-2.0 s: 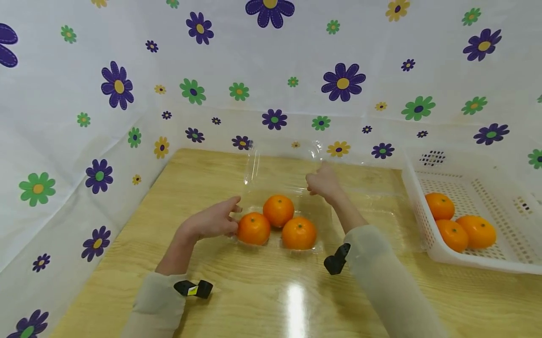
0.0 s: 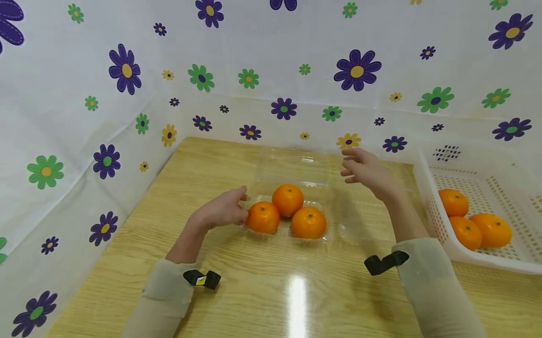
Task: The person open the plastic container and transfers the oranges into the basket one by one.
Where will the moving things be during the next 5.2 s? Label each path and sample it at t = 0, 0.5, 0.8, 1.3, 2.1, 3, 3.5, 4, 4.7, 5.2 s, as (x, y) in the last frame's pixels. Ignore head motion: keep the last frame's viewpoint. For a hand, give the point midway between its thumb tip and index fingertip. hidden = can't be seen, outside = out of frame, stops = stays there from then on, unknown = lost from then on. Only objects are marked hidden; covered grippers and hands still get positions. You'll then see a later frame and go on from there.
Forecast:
orange: (308, 223) (308, 223) (308, 223) (308, 223) (308, 223) (308, 223) (308, 223) (308, 223) (313, 206) (311, 208)
left hand: (241, 199) (242, 197) (244, 195) (248, 193) stops
right hand: (329, 157) (327, 175) (321, 182) (302, 195) (290, 202) (288, 201) (284, 202) (285, 200) (288, 196) (288, 194)

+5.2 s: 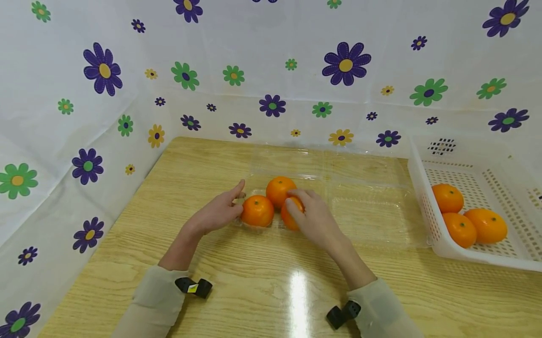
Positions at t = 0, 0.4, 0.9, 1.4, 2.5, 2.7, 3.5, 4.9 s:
orange: (293, 213) (293, 213) (293, 212) (290, 211) (290, 209) (290, 208) (312, 193) (338, 179)
right hand: (277, 194) (277, 196) (276, 198) (272, 209) (266, 209) (265, 209) (285, 196) (306, 185)

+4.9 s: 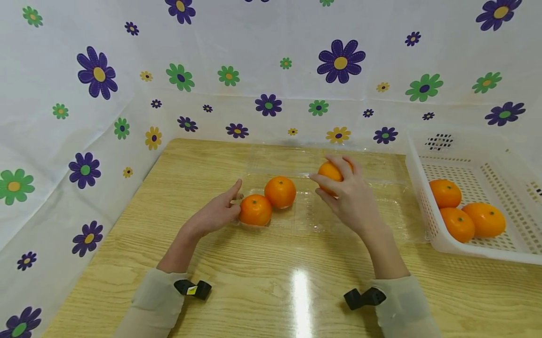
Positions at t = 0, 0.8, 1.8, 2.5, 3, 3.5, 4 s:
orange: (333, 177) (347, 174) (372, 179) (421, 168) (453, 162) (481, 165) (478, 176)
right hand: (303, 184) (318, 179) (345, 183) (386, 172) (417, 161) (445, 164) (440, 170)

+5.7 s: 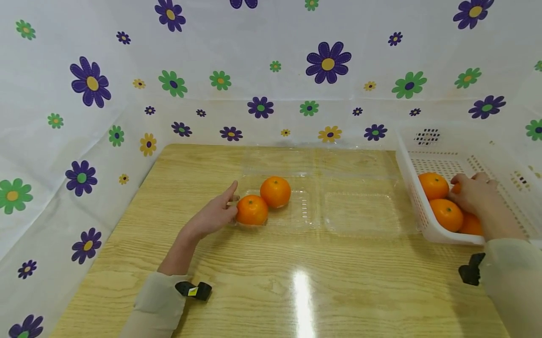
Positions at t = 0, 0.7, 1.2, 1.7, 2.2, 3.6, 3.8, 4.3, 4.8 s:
orange: hidden (460, 188) hidden hidden hidden (471, 196) stops

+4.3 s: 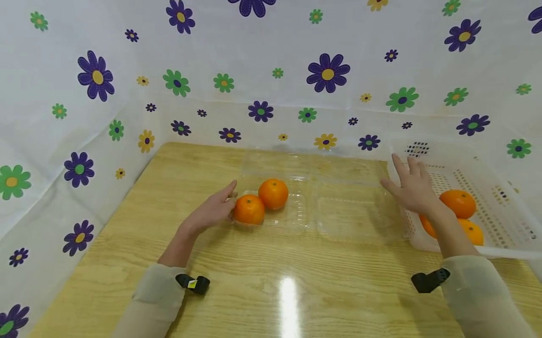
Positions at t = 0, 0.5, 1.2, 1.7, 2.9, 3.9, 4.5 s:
right hand: (372, 167) (333, 172) (285, 182) unknown

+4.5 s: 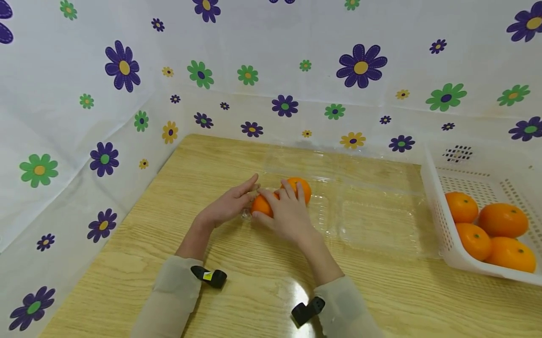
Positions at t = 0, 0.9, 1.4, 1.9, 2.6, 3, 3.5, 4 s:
orange: (265, 205) (265, 201) (269, 200) (278, 190) (290, 181) (296, 178) (294, 180) (299, 188)
right hand: (249, 200) (249, 196) (255, 194) (263, 184) (270, 178) (275, 175) (279, 174) (297, 170)

